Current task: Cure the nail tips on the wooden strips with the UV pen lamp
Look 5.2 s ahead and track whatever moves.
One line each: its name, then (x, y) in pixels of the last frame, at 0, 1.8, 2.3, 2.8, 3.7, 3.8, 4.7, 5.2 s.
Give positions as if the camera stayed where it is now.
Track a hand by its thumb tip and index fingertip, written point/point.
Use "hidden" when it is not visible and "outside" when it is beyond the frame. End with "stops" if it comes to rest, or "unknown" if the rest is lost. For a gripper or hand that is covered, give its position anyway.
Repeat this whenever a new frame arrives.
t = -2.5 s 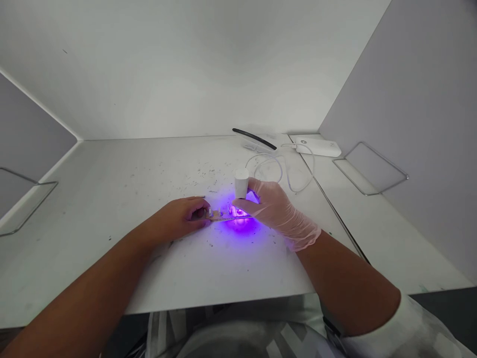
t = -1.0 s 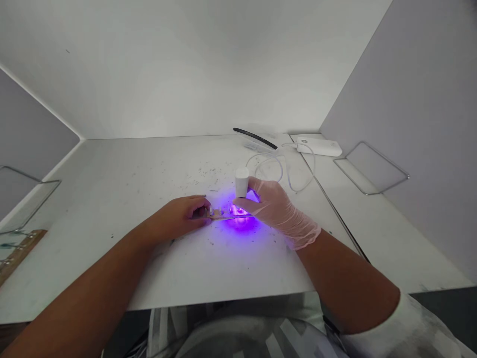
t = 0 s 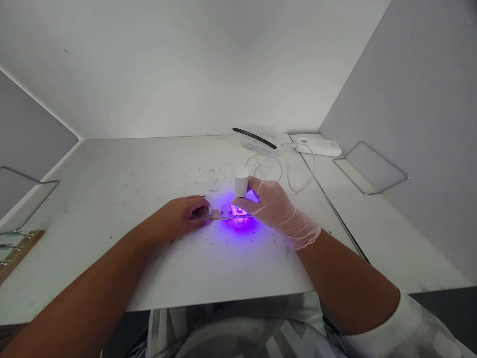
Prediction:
wooden strip with blue-green nail tips: (17, 254) hidden hidden hidden (211, 174) stops

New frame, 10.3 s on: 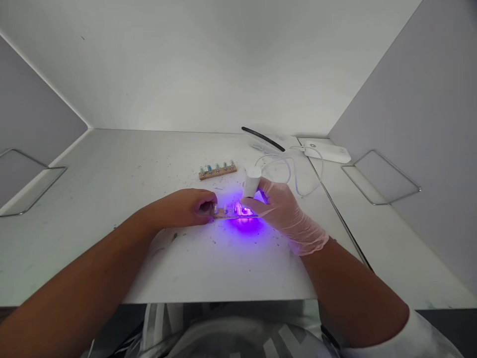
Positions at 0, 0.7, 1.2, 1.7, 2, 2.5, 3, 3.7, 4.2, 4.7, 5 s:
left hand: (209, 217)/(208, 212) (209, 217)/(207, 213) (209, 217)/(208, 213) (220, 217)/(218, 213) stops

